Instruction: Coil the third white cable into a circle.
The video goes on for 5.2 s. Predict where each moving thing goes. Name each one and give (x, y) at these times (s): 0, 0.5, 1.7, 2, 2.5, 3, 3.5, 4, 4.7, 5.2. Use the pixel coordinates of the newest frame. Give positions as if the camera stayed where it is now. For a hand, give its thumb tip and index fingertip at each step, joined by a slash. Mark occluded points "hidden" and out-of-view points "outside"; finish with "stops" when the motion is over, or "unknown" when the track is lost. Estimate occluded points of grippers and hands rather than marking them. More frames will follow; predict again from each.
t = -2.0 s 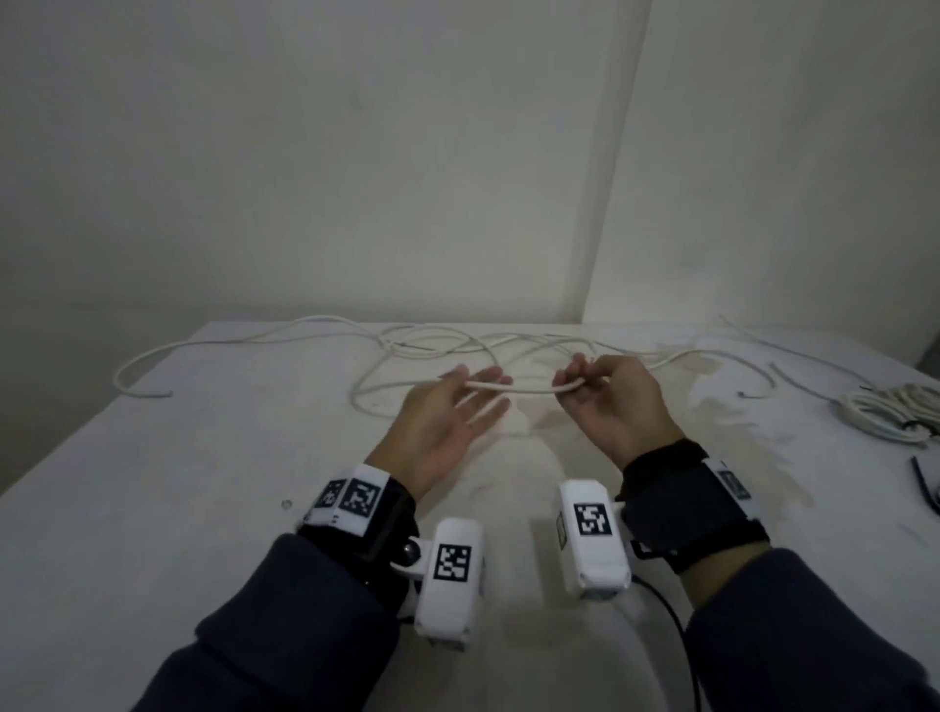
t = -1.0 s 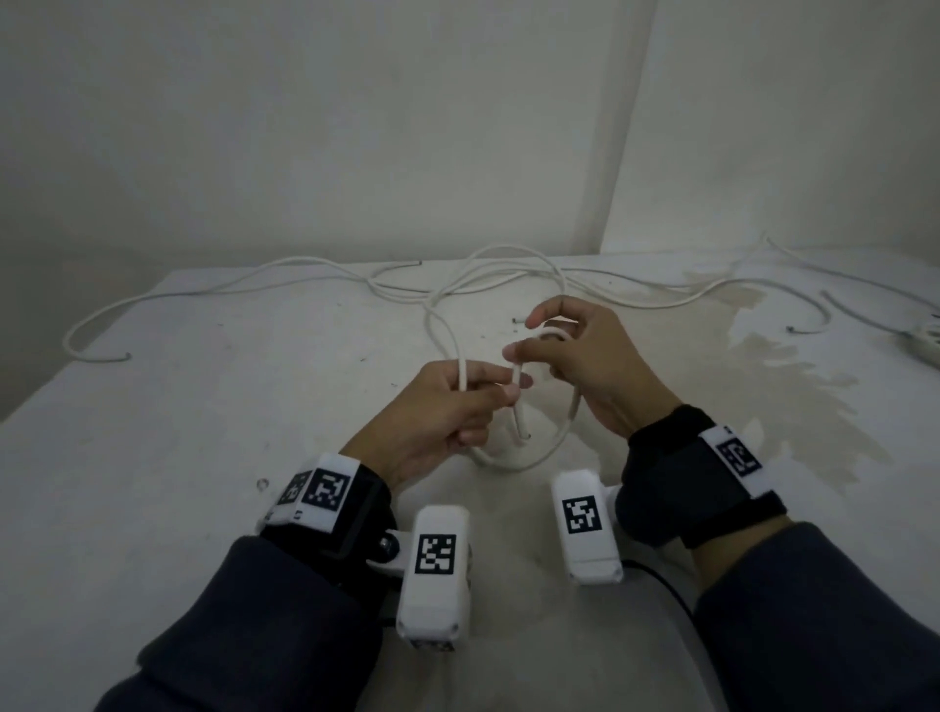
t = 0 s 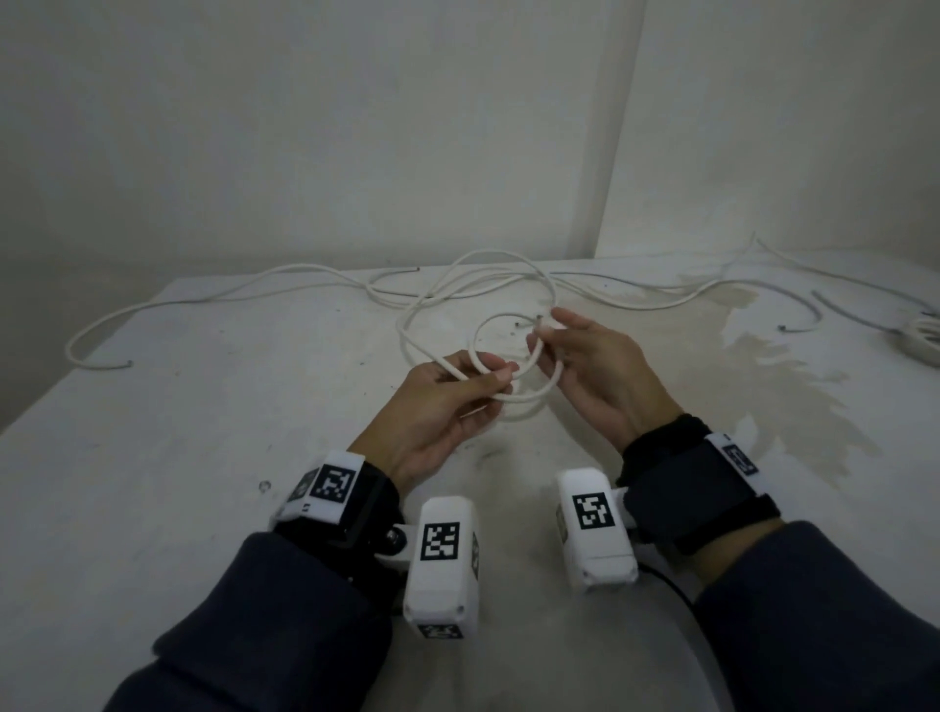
white cable: (492, 360) (482, 343) (498, 365) (492, 368) (508, 392) (491, 374) (495, 338) (476, 266) (496, 241) (501, 252)
left hand: (505, 376)/(502, 368) (491, 359)/(489, 352) (462, 332)/(482, 333) (443, 328)/(466, 330) (472, 352)/(497, 370) (465, 325)/(474, 357) (481, 297)/(509, 309) (469, 208)/(483, 220) (488, 187)/(505, 190) (576, 378)/(589, 453)
right hand: (539, 332)/(546, 310) (525, 316)/(516, 328) (535, 342)/(537, 332) (525, 344)/(521, 336) (512, 355)/(496, 352) (498, 347)/(487, 344) (507, 298)/(497, 283) (480, 221)/(497, 213) (517, 159)/(519, 231) (550, 171)/(538, 232)

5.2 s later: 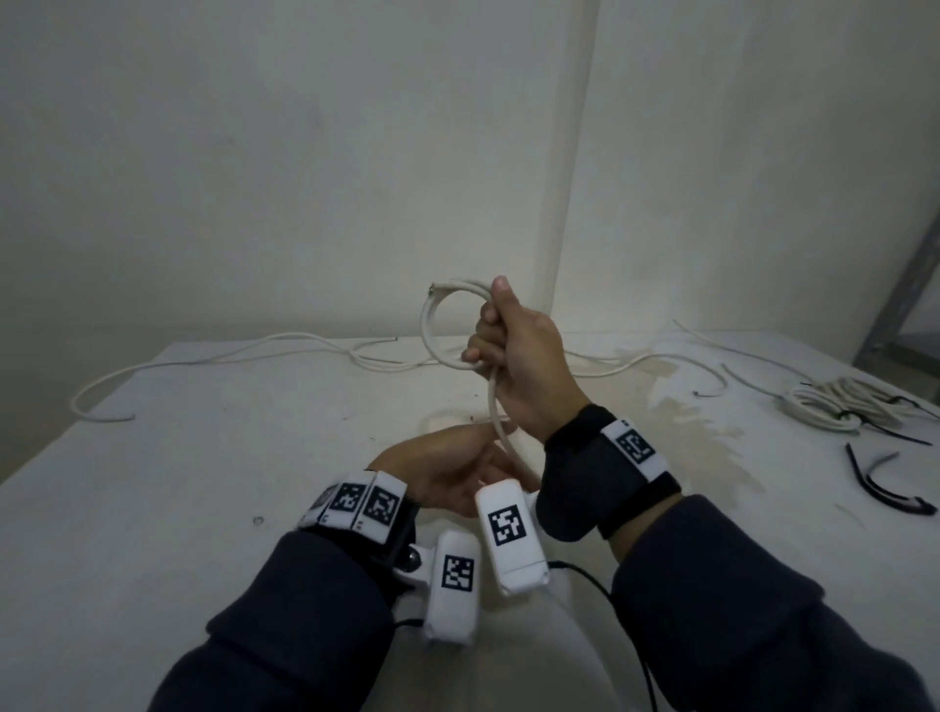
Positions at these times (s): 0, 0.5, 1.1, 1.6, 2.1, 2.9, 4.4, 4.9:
white cable: (463, 330) (512, 368) (466, 396) (448, 409) (464, 428) (445, 404) (486, 381) (484, 373)
left hand: (522, 428)/(533, 489) (465, 398)/(461, 402) (405, 372)/(402, 353) (418, 367)/(424, 354) (456, 392)/(477, 390) (448, 364)/(438, 392) (459, 334)/(473, 359) (444, 331)/(475, 332)
right hand: (496, 278)/(488, 319) (562, 328)/(533, 345) (503, 366)/(485, 366) (474, 376)/(455, 382) (472, 392)/(479, 399) (463, 365)/(451, 346) (516, 342)/(509, 373) (511, 345)/(479, 351)

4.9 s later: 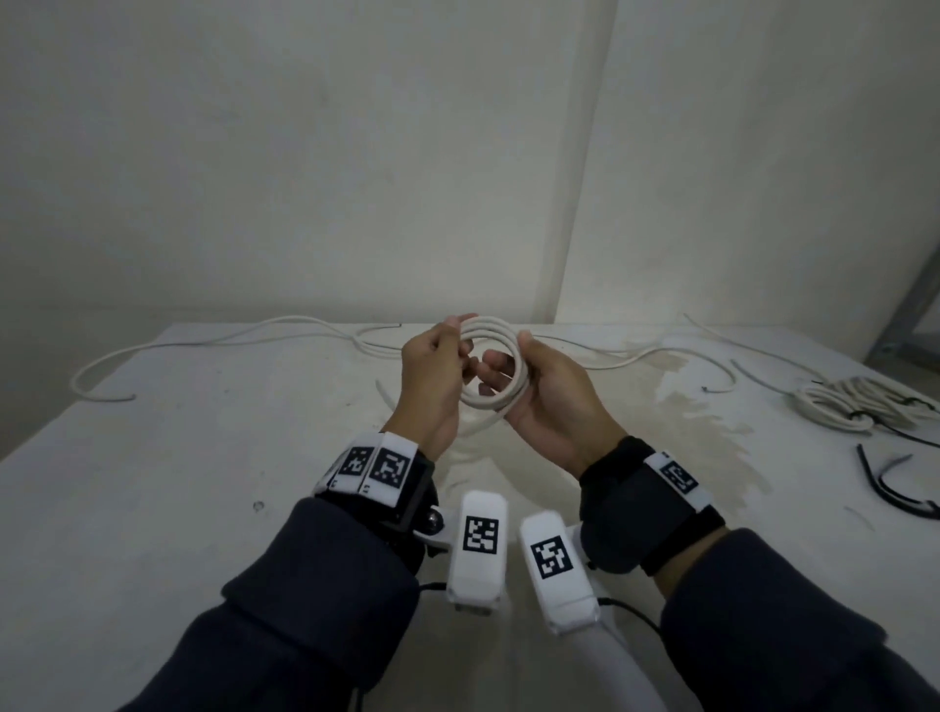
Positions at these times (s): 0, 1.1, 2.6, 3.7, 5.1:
white cable: (491, 363) (509, 353) (478, 386) (478, 404) (513, 414)
left hand: (450, 318)/(482, 320) (451, 353)/(480, 365) (459, 348)/(498, 332) (466, 341)/(467, 369) (504, 372)/(502, 379)
right hand: (520, 335)/(486, 340) (548, 330)/(538, 352) (498, 355)/(485, 347) (516, 349)/(496, 359) (512, 383)/(519, 396)

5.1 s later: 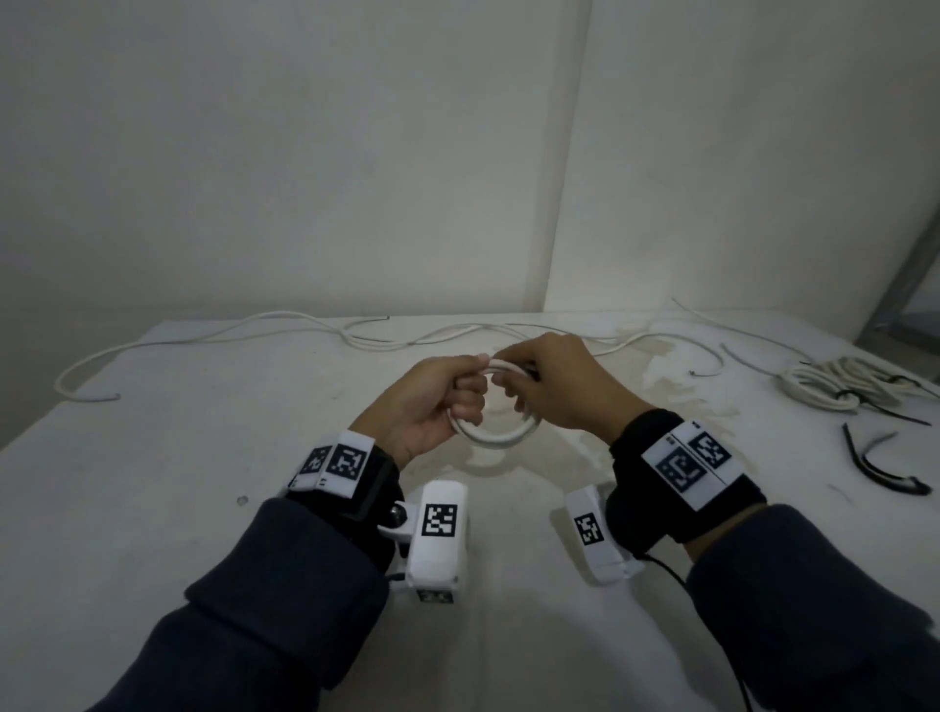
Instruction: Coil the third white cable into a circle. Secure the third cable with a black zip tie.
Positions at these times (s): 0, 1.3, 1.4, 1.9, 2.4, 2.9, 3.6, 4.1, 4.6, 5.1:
white cable: (495, 402) (655, 443) (663, 446) (648, 439) (496, 414) (456, 424) (456, 427) (453, 431) (463, 438) (461, 433)
black zip tie: (874, 464) (852, 467) (842, 432) (853, 463) (523, 336) (446, 356) (446, 354) (469, 371) (477, 382) (464, 369)
left hand: (484, 361)/(481, 367) (632, 399)/(641, 419) (638, 400)/(648, 419) (626, 392)/(634, 413) (477, 365)/(477, 390) (432, 375)/(445, 401) (440, 382)/(435, 396) (442, 384)/(442, 399) (455, 379)/(447, 400) (449, 385)/(461, 387)
right hand: (493, 371)/(502, 384) (826, 443)/(844, 444) (837, 444)/(848, 449) (835, 412)/(841, 397) (493, 388)/(495, 359) (450, 392)/(456, 380) (460, 385)/(460, 383) (457, 395)/(465, 393) (464, 415)/(470, 402) (457, 397)/(456, 387)

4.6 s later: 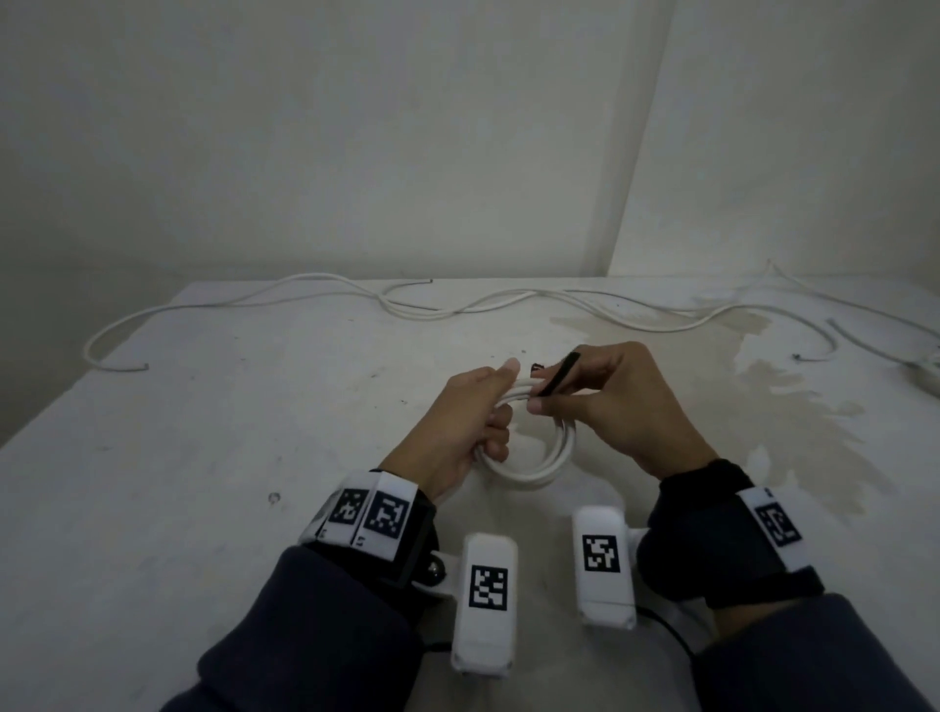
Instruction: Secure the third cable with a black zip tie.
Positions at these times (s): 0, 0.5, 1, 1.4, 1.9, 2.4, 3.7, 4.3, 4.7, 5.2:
white cable: (527, 437) (524, 431) (511, 436) (512, 439) (511, 438) (511, 443) (562, 484) (535, 463) (557, 462) (541, 462)
black zip tie: (555, 379) (542, 363) (520, 396) (518, 385) (517, 377) (520, 379) (592, 406) (552, 369) (574, 367) (564, 364)
left hand: (518, 365)/(508, 391) (509, 370)/(525, 374) (494, 371)/(522, 375) (504, 365)/(523, 377) (503, 357)/(521, 356) (513, 354)/(531, 355) (570, 414)/(601, 439) (528, 391)/(542, 406) (552, 386)/(562, 412) (562, 394)/(562, 408)
right hand: (528, 409)/(537, 395) (522, 389)/(520, 376) (534, 341)/(540, 345) (513, 367)/(511, 352) (513, 368)/(504, 332) (517, 365)/(510, 341) (607, 353)/(612, 359) (539, 381)/(536, 364) (562, 371)/(563, 370) (553, 368)/(553, 369)

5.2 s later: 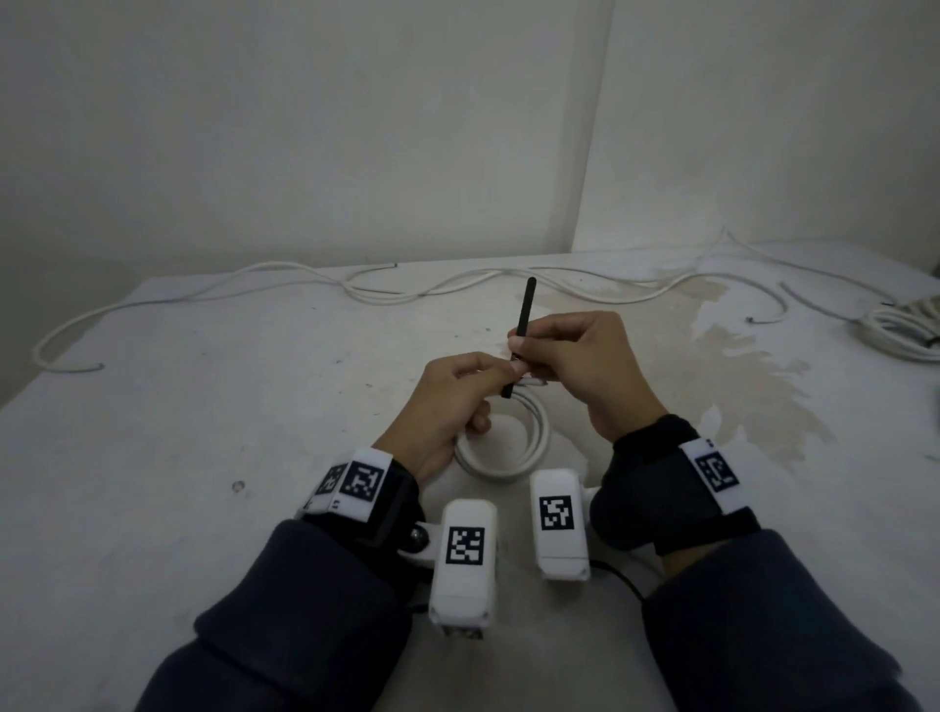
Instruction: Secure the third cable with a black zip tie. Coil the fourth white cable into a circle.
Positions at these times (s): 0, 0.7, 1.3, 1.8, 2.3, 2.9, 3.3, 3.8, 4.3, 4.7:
white cable: (502, 433) (545, 436) (754, 304) (892, 252) (870, 269) (876, 273) (879, 276) stops
black zip tie: (520, 336) (579, 343) (763, 239) outside hidden hidden hidden hidden hidden hidden
white cable: (529, 275) (529, 275) (529, 275) (529, 275) (550, 289) (572, 270) (481, 314) (359, 193) (333, 373) (297, 345)
left hand: (519, 366)/(521, 380) (573, 361)/(559, 379) (763, 250)/(756, 261) (743, 263)/(727, 255) (773, 310)/(766, 311) (686, 193)/(715, 257) (466, 260)/(475, 259) (327, 190)/(363, 159) (339, 275)/(310, 274) (429, 335)/(444, 340)
right hand: (510, 341)/(510, 342) (570, 353)/(569, 349) (782, 265)/(770, 283) (909, 245)/(903, 253) (885, 247)/(880, 254) (790, 245)/(759, 248) (829, 373)/(820, 372) (618, 335)/(614, 342) (576, 335)/(566, 285) (520, 351)/(522, 328)

